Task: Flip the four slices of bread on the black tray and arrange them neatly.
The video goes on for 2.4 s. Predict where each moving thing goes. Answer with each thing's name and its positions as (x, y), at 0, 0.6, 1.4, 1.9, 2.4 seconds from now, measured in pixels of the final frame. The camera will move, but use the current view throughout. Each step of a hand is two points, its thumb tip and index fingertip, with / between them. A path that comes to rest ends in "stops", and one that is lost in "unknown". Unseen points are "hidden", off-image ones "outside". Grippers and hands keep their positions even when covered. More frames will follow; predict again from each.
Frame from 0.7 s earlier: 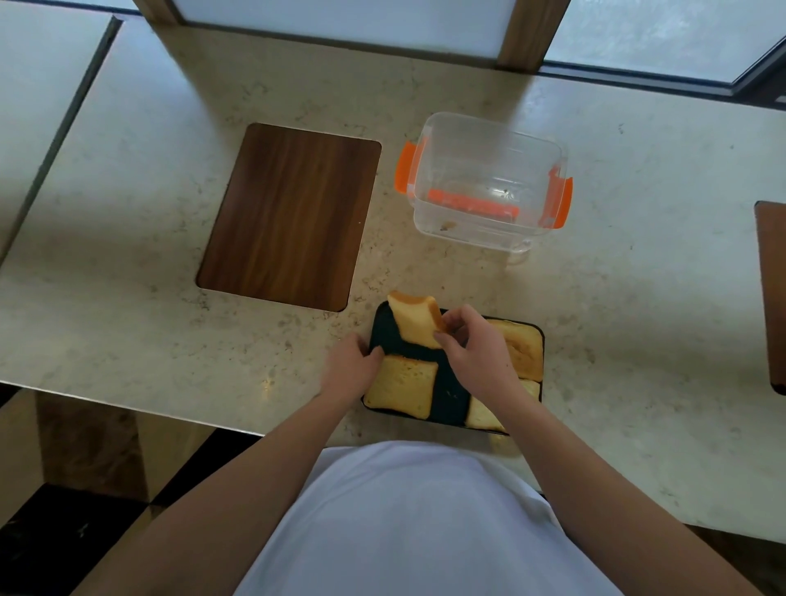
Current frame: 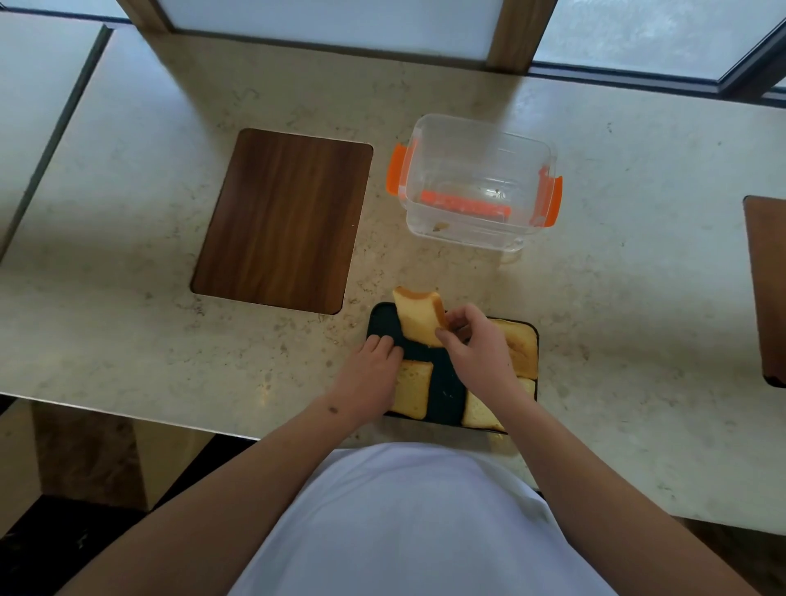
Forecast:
slice of toast bread: (420, 316) (419, 312) (405, 332) stops
left hand: (388, 373)/(399, 353) (376, 309)/(376, 305) (380, 333)/(371, 318) (377, 331)/(372, 326) (389, 342)/(381, 313)
right hand: (438, 328)/(442, 325) (436, 318)/(441, 315) (422, 350)/(436, 329) (426, 349)/(438, 340) (425, 340)/(434, 312)

